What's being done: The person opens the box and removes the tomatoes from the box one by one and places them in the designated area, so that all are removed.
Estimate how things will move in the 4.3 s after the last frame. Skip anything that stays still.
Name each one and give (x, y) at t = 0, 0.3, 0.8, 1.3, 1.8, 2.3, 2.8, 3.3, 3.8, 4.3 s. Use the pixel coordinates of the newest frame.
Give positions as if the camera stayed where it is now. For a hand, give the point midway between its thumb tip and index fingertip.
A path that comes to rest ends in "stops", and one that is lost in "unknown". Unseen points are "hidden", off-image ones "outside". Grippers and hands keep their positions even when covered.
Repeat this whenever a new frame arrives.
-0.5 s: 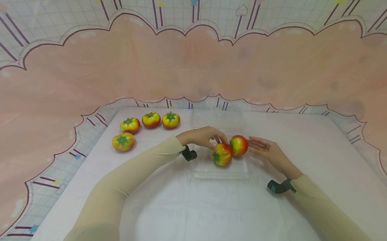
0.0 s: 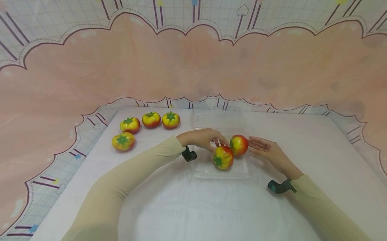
left hand: (219, 151) (220, 154) (220, 154) (221, 155) (221, 156) (221, 159) (221, 161) (220, 160) (220, 157) (216, 150)

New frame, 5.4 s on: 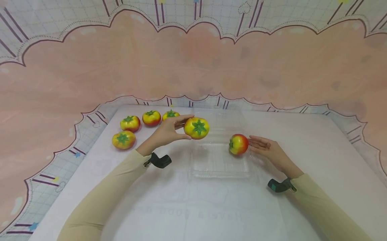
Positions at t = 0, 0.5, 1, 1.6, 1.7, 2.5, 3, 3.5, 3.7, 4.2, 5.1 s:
yellow-red tomato: (197, 128) (181, 123) (175, 124) (174, 128) stops
left hand: (189, 127) (173, 123) (167, 124) (166, 127) (166, 128) stops

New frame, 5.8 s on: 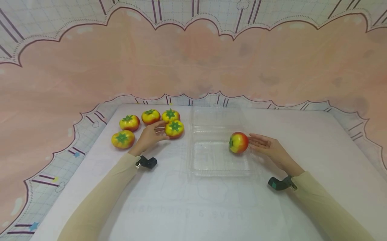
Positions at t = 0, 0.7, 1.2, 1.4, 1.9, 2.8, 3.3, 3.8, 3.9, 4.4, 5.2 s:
left hand: (164, 129) (159, 125) (165, 125) (169, 125) (182, 125) (204, 127) (219, 129) (227, 133) (228, 133) (231, 135) (233, 137)

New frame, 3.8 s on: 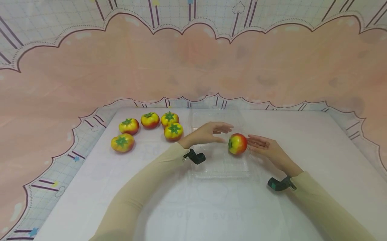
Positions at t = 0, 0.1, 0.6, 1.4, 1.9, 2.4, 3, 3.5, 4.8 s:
yellow-red tomato: (238, 144) (238, 144) (238, 144) (237, 145) (237, 145) (237, 146) (238, 150) (239, 155) (240, 158)
left hand: (226, 135) (226, 135) (229, 136) (232, 138) (232, 138) (232, 140) (232, 144) (233, 148) (236, 153)

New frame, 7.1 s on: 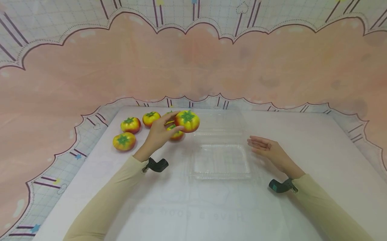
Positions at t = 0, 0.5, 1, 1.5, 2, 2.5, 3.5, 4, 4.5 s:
yellow-red tomato: (187, 121) (170, 121) (160, 128) (155, 132) (154, 134) (155, 137) (156, 135) (155, 132) (155, 132)
left hand: (178, 120) (161, 121) (151, 128) (147, 132) (146, 134) (147, 136) (147, 136) (146, 134) (146, 132)

